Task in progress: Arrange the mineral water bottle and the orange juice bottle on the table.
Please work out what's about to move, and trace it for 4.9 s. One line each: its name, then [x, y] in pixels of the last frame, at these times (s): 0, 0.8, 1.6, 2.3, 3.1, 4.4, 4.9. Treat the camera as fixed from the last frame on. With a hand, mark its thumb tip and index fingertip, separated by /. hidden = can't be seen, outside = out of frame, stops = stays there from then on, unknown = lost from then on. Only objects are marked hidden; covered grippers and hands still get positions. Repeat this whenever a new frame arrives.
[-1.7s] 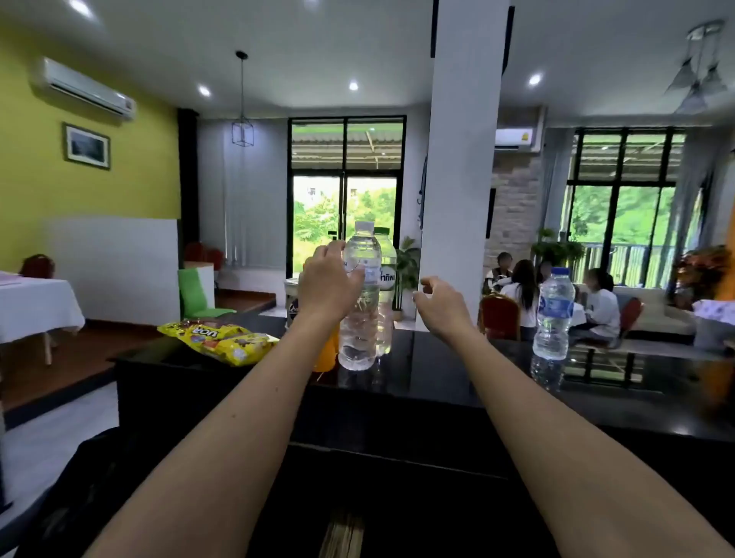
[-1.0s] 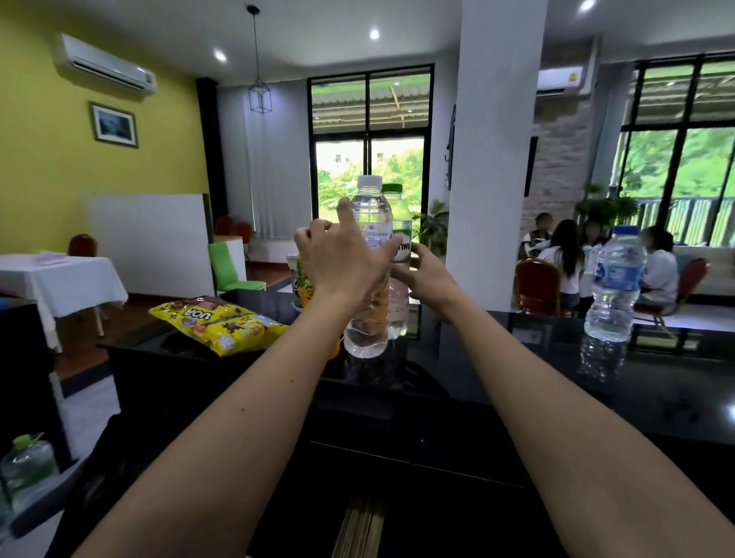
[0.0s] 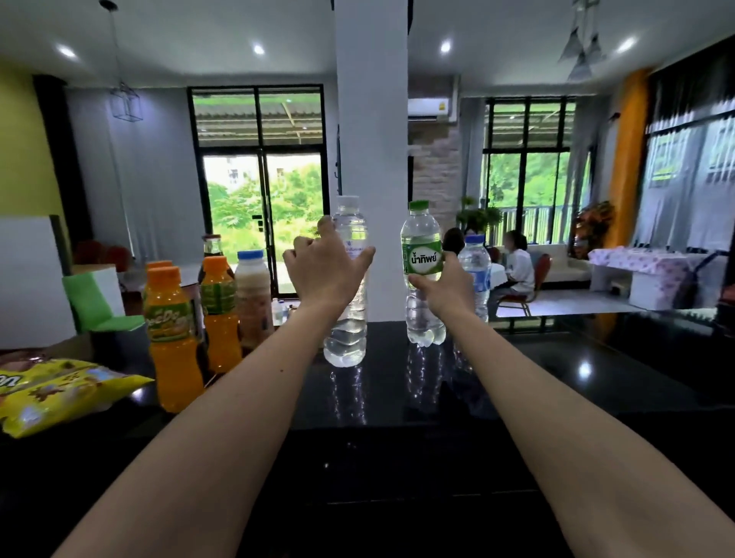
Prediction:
clear water bottle with white cap: [347, 284] [371, 275] [384, 271] [395, 269] stops
orange juice bottle: [172, 338] [172, 338] [172, 338] [172, 338] [172, 338] [176, 327] [229, 325]
orange juice bottle: [219, 314] [219, 314] [219, 314] [219, 314] [219, 314] [224, 310] [284, 305]
left hand: [373, 245]/[327, 221] [396, 257]/[349, 221] [407, 314]/[366, 302] [417, 313]/[377, 301] [384, 329]/[368, 305] [198, 362]/[162, 355] [245, 351]/[225, 355]
right hand: [408, 275]/[429, 261] [415, 279]/[440, 263] [414, 319]/[444, 299] [419, 316]/[444, 314] [427, 323]/[443, 311] [208, 338]/[226, 313] [269, 330]/[287, 315]

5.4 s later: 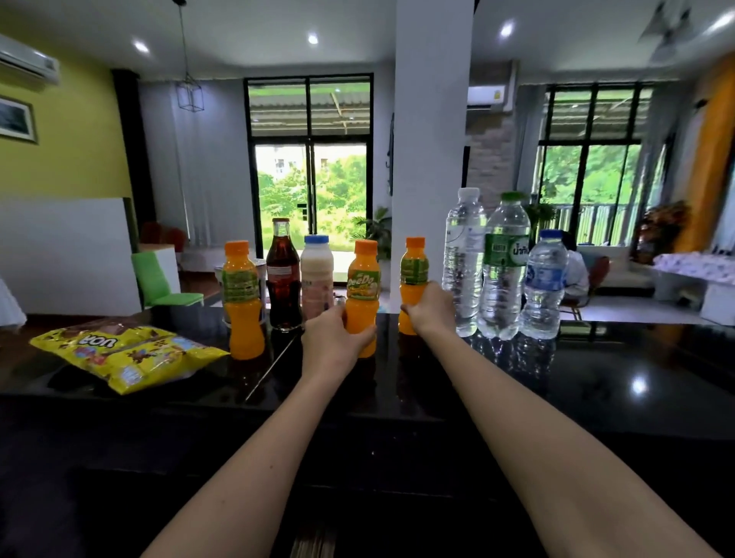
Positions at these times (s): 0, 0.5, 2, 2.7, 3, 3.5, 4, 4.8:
orange juice bottle: [363, 297] [364, 297] [420, 296] stops
orange juice bottle: [242, 300] [242, 300] [242, 300] [242, 299] [271, 299] [390, 307] [432, 306] [430, 307]
left hand: [377, 321]/[360, 323] [379, 323]/[359, 317] [303, 356]/[292, 364] [257, 375]/[234, 359] [259, 376]/[231, 356] [352, 369]/[323, 348] [382, 372]/[356, 347] [383, 372]/[356, 348]
right hand: [405, 304]/[418, 300] [416, 306]/[427, 299] [391, 315]/[393, 305] [217, 285]/[241, 264] [248, 284]/[266, 267] [368, 291]/[386, 263] [411, 295]/[435, 263] [410, 295]/[435, 267]

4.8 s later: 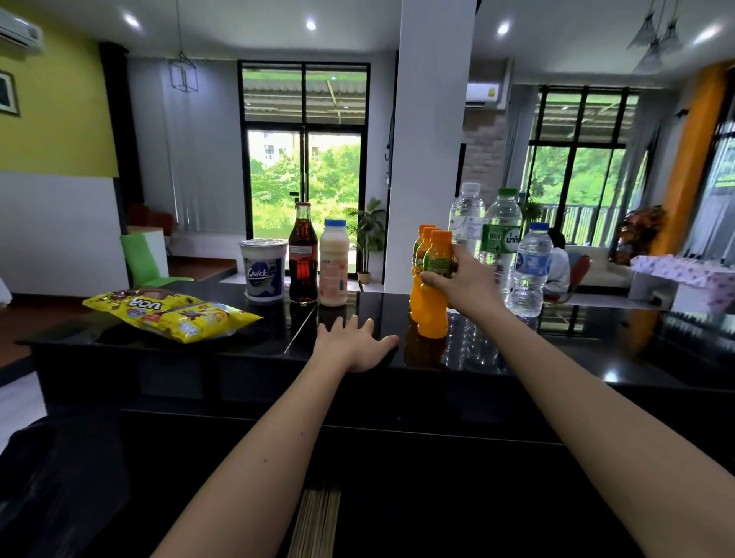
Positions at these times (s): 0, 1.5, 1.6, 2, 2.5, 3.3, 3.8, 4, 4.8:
glass cola bottle: [303, 254] [304, 254] [304, 254] [327, 255] [346, 254] [361, 256] [360, 256] [361, 256] [365, 275]
milk drink bottle with blue cap: [333, 263] [336, 261] [343, 261] [378, 261] [388, 261] [394, 262] [393, 262] [392, 261] [393, 275]
left hand: [396, 336]/[370, 318] [314, 249]/[295, 227] [317, 248]/[296, 227] [338, 247]/[320, 228] [359, 258]/[338, 244] [366, 295]/[350, 290] [364, 296]/[349, 290] [365, 295]/[352, 289] [347, 312]/[343, 312]
right hand: [422, 271]/[441, 249] [324, 275]/[344, 262] [331, 276]/[351, 263] [368, 275]/[389, 259] [377, 281]/[401, 259] [387, 283]/[408, 272] [386, 275]/[405, 256] [389, 284]/[405, 266] [374, 310]/[377, 304]

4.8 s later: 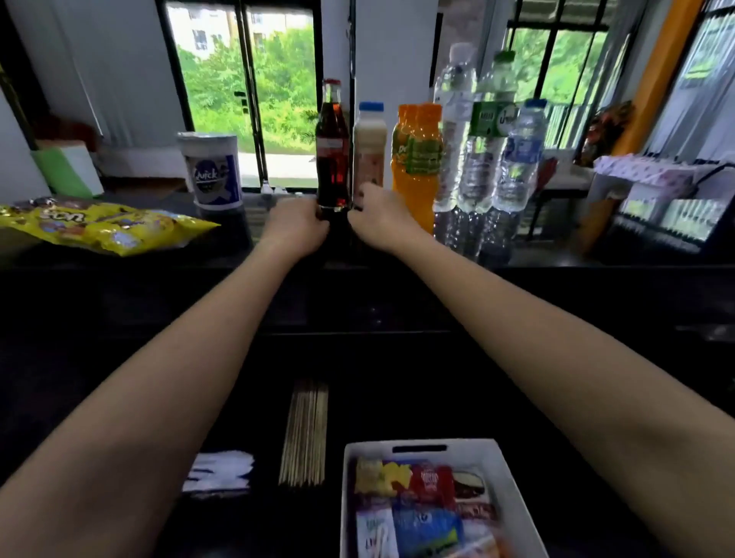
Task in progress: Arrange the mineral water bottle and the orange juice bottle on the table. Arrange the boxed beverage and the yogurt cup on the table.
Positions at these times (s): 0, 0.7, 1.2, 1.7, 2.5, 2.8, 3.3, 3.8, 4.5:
pink and white juice carton: [377, 534] [377, 534] [377, 534] [367, 556] outside outside outside outside [286, 197]
orange yogurt drink carton: [480, 547] [480, 547] outside outside outside outside outside outside [400, 210]
left hand: [322, 218]/[317, 218] [392, 509]/[390, 474] [415, 535]/[376, 500] [404, 551]/[389, 501] [401, 548]/[388, 503] [419, 539]/[379, 503] [403, 535]/[377, 511] outside/[363, 521] [277, 157]/[282, 128]
right hand: [354, 212]/[356, 206] [455, 535]/[448, 513] outside/[464, 538] outside/[481, 557] outside outside outside [449, 540]/[443, 519] [369, 134]/[408, 157]

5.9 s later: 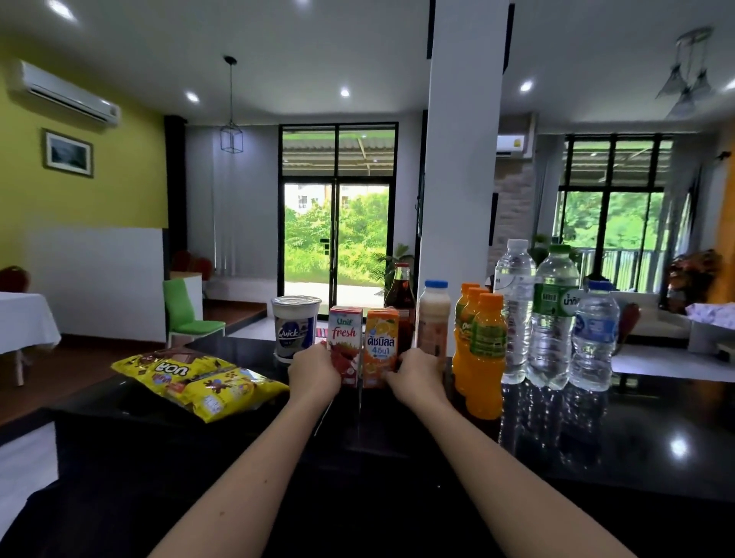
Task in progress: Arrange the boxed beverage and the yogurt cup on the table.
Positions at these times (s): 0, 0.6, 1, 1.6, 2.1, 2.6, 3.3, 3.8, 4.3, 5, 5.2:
pink and white juice carton: [345, 345] [340, 334] stops
orange yogurt drink carton: [380, 347] [372, 336] [369, 334] stops
left hand: [329, 357]/[327, 366] [333, 351]/[332, 356] [319, 350]/[322, 358] [316, 345]/[320, 346] [295, 286]/[287, 281] [321, 295]/[285, 300] [311, 303]/[305, 302] [343, 310]/[336, 273] [352, 328]/[349, 287] [202, 353]/[197, 339] [143, 363]/[127, 350]
right hand: [387, 371]/[390, 369] [388, 357]/[384, 358] [387, 354]/[382, 358] [383, 350]/[382, 355] [369, 368]/[370, 367] [369, 365]/[370, 366] [382, 349]/[379, 347] [381, 349]/[380, 346] [382, 356]/[379, 356] [345, 412]/[357, 411] [306, 397]/[324, 411]

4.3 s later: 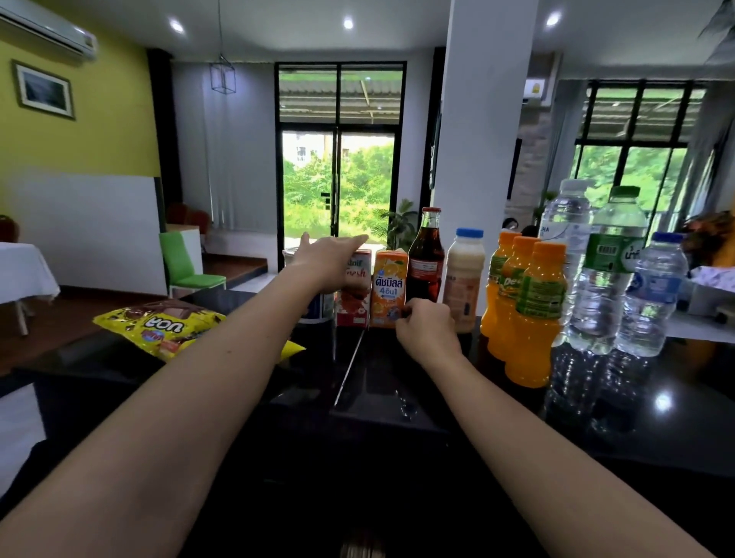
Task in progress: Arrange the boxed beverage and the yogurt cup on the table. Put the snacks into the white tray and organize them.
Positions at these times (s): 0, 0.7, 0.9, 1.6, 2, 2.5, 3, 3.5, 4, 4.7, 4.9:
yellow and brown snack bag: [158, 323] [158, 323] [158, 323] [170, 330] [169, 327] [148, 332] [233, 307] outside outside outside outside
yellow cartoon snack bag with red lettering: [279, 349] [279, 349] [279, 349] [223, 350] [226, 350] [269, 352] [383, 470] outside outside outside outside
left hand: [371, 285]/[366, 237] [195, 311]/[189, 294] [123, 322]/[104, 305] [148, 308]/[139, 306] [160, 322]/[153, 321] [144, 320]/[127, 323] [183, 298]/[167, 272] outside outside outside outside
right hand: [404, 317]/[400, 316] [370, 382]/[382, 380] [324, 364]/[346, 380] [241, 330]/[288, 339] [255, 331]/[281, 332] [304, 347]/[308, 353] [440, 445]/[456, 436] outside outside outside outside

